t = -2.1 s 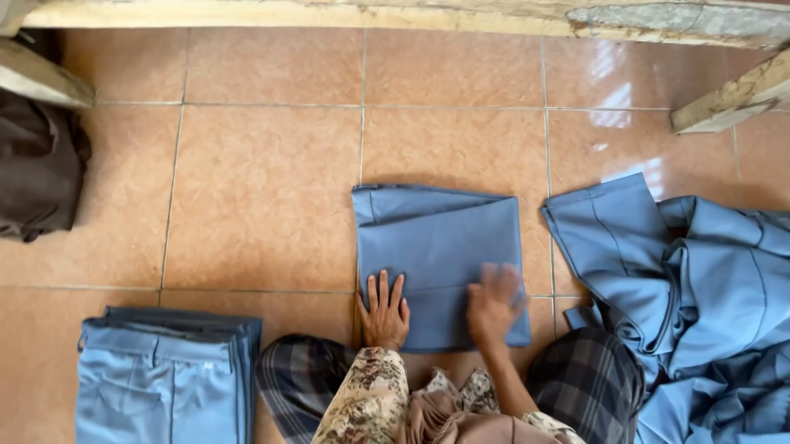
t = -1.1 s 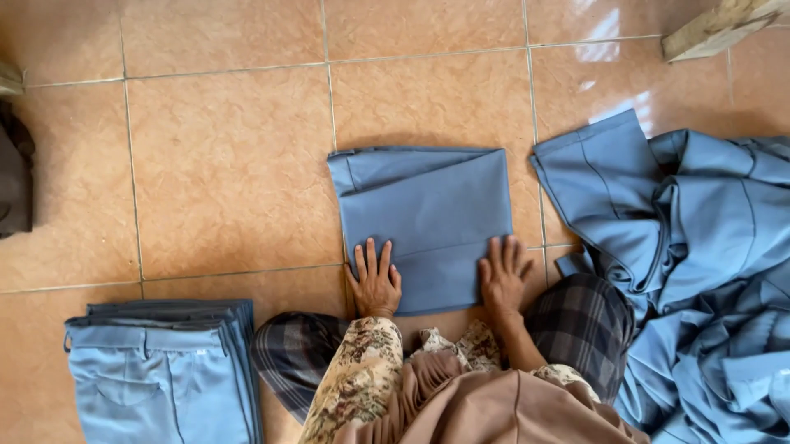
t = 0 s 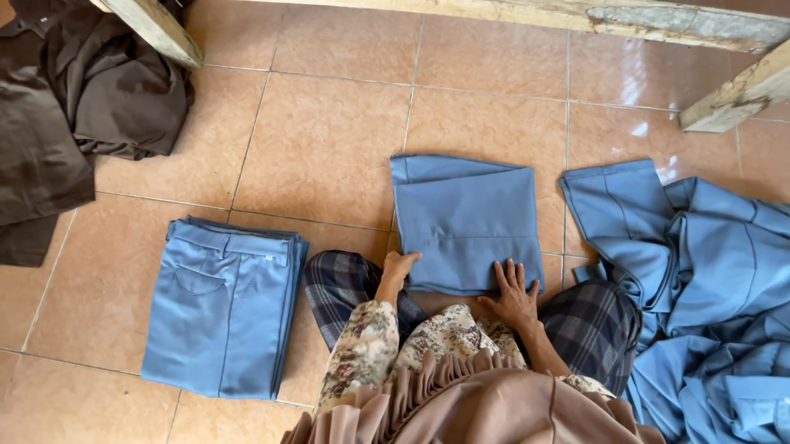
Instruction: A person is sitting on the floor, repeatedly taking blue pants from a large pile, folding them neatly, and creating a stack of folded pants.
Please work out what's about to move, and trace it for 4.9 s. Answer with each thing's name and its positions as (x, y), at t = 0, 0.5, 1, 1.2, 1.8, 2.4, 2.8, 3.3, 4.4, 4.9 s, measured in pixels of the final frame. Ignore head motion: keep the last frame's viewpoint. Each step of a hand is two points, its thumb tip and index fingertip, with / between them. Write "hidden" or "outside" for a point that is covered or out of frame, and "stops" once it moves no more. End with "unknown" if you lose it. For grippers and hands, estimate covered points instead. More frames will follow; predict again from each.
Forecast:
blue pants: (467, 226) (390, 215) (454, 208) (453, 207) (450, 232) (285, 206) (230, 297) (228, 312) stops
left hand: (425, 255)/(403, 256) (420, 197)/(382, 192) (448, 273)/(454, 301) (438, 259)/(421, 269) (424, 267)/(409, 252) (206, 302)/(189, 276) (231, 390)/(210, 394) (234, 408)/(215, 409) (202, 405)/(207, 403) (195, 406)/(198, 406)
right hand: (477, 298)/(496, 262) (442, 281)/(454, 292) (462, 279)/(466, 277) (461, 272)/(464, 275) (516, 230)/(517, 246) (330, 152)/(330, 130) (283, 256)/(289, 229) (275, 271)/(273, 242) (284, 248)/(288, 241) (295, 253)/(300, 245)

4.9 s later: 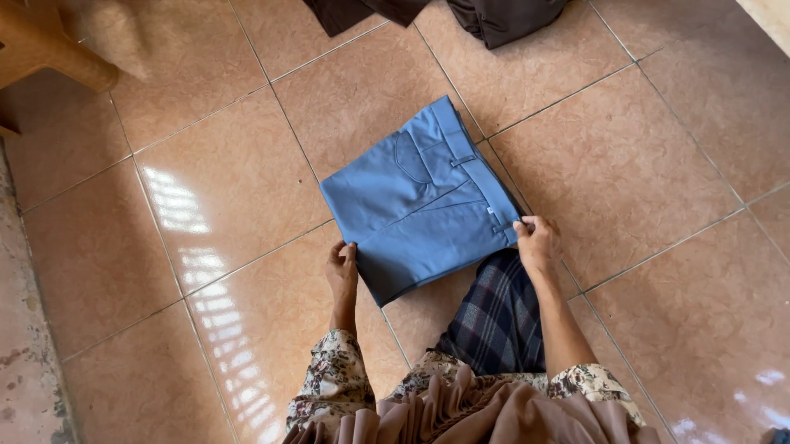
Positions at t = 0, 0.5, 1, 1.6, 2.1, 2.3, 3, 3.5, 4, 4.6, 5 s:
blue pants: (416, 202) (427, 198) (589, 263) stops
left hand: (350, 244)/(345, 243) (418, 217)/(393, 194) (558, 229)/(551, 193) (726, 364)/(746, 331) outside outside outside outside outside outside outside
right hand: (518, 223)/(525, 221) (480, 223)/(490, 198) (599, 256)/(628, 240) (740, 400)/(787, 410) outside outside outside outside outside outside outside

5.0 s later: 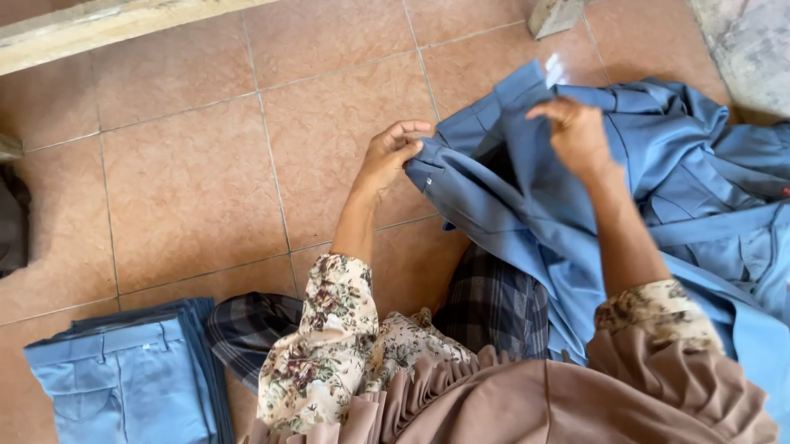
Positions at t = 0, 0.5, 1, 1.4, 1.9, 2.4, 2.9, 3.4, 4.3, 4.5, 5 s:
blue pants: (574, 234) (595, 252) (601, 248) (599, 249) (597, 254) (611, 265) (603, 265) (605, 260) (543, 185) (493, 121) (389, 198)
left hand: (422, 143)/(426, 122) (442, 189)/(449, 139) (445, 171)/(462, 167) (451, 165)/(453, 153) (455, 174)/(461, 158) (440, 196)/(445, 187) (439, 191)/(448, 181) (422, 146)/(433, 131) (338, 123)/(343, 102) (253, 100)/(251, 79) (194, 254)/(200, 253)
right hand: (554, 114)/(524, 115) (494, 174)/(478, 185) (555, 252)/(551, 228) (649, 232)/(658, 254) (491, 238)/(498, 224) (511, 275)/(508, 250) (458, 217)/(459, 209) (495, 247)/(514, 214) (579, 158)/(580, 163) (550, 101)/(554, 100) (384, 245)/(386, 242)

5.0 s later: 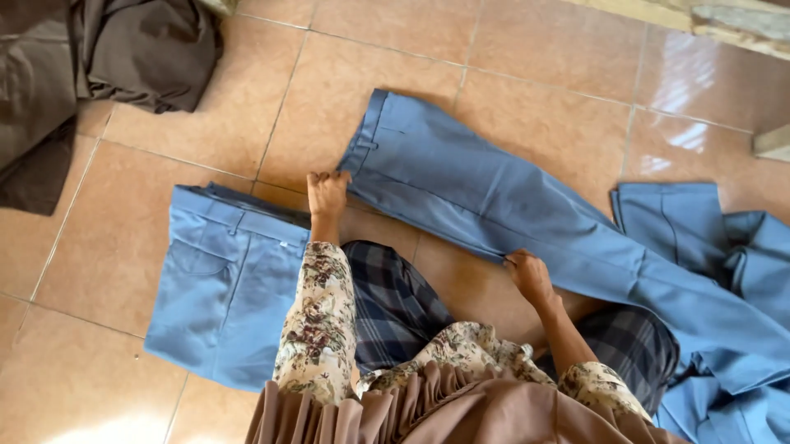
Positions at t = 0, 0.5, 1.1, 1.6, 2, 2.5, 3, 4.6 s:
blue pants: (531, 222) (463, 201) (426, 190) (402, 183) (404, 176) (424, 161) (411, 205) (424, 207)
left hand: (339, 179)/(345, 181) (394, 194)/(387, 226) (364, 184)/(373, 192) (331, 150)/(344, 154) (315, 134)/(327, 139) (278, 120)/(293, 108) (309, 186)/(307, 188) (437, 243)/(441, 228)
right hand: (504, 261)/(505, 259) (422, 223)/(424, 219) (494, 247)/(502, 243) (526, 209)/(531, 207) (525, 252)/(547, 242) (586, 237)/(588, 210) (526, 298)/(524, 271) (542, 297)/(568, 292)

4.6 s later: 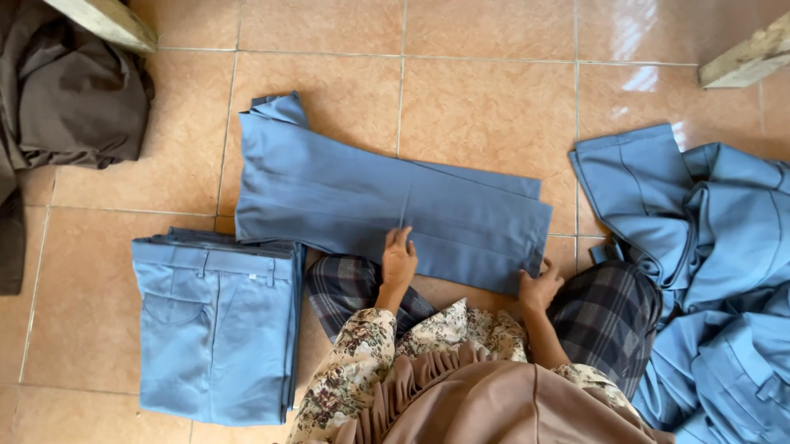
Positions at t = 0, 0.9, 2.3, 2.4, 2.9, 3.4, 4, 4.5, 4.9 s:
blue pants: (389, 207) (381, 208) (389, 206) (399, 204) (453, 208) (402, 187) (395, 190) (458, 195) (480, 199)
left hand: (409, 241)/(409, 225) (359, 247)/(344, 235) (397, 252)/(391, 223) (399, 244)/(393, 217) (490, 275)/(503, 247) (403, 202)/(419, 204) (383, 226)/(378, 212) (431, 234)/(433, 211) (484, 269)/(500, 243)
right hand: (522, 271)/(546, 261) (513, 240)/(518, 224) (519, 223)/(534, 219) (546, 221)/(557, 207) (636, 215)/(655, 200) (458, 208)/(464, 189) (512, 238)/(525, 236) (590, 207)/(596, 206) (575, 201)/(589, 186)

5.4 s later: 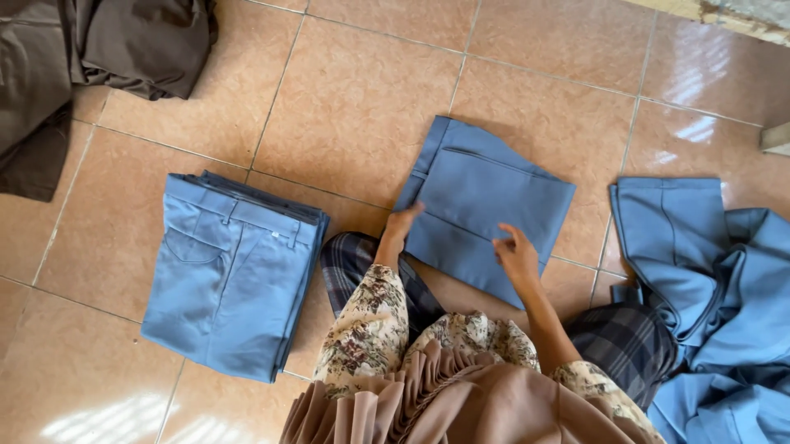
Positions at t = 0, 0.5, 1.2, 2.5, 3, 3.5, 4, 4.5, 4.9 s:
blue pants: (485, 207) (484, 201) (462, 228) (505, 216) (504, 206) (505, 206) (504, 206) (509, 204) (500, 212)
left hand: (417, 202)/(409, 213) (419, 217)/(391, 200) (447, 236)/(421, 233) (449, 257)/(414, 238) (482, 276)/(445, 226) (488, 276)/(446, 224) (486, 277)/(445, 225) (482, 281)/(445, 232) (478, 280)/(441, 232)
right hand: (494, 239)/(500, 225) (488, 280)/(504, 253) (503, 296)/(507, 256) (540, 281)/(557, 264) (515, 201)/(511, 180) (491, 167)/(478, 157) (468, 170)/(467, 157) (468, 242)/(467, 215) (546, 214)/(556, 196)

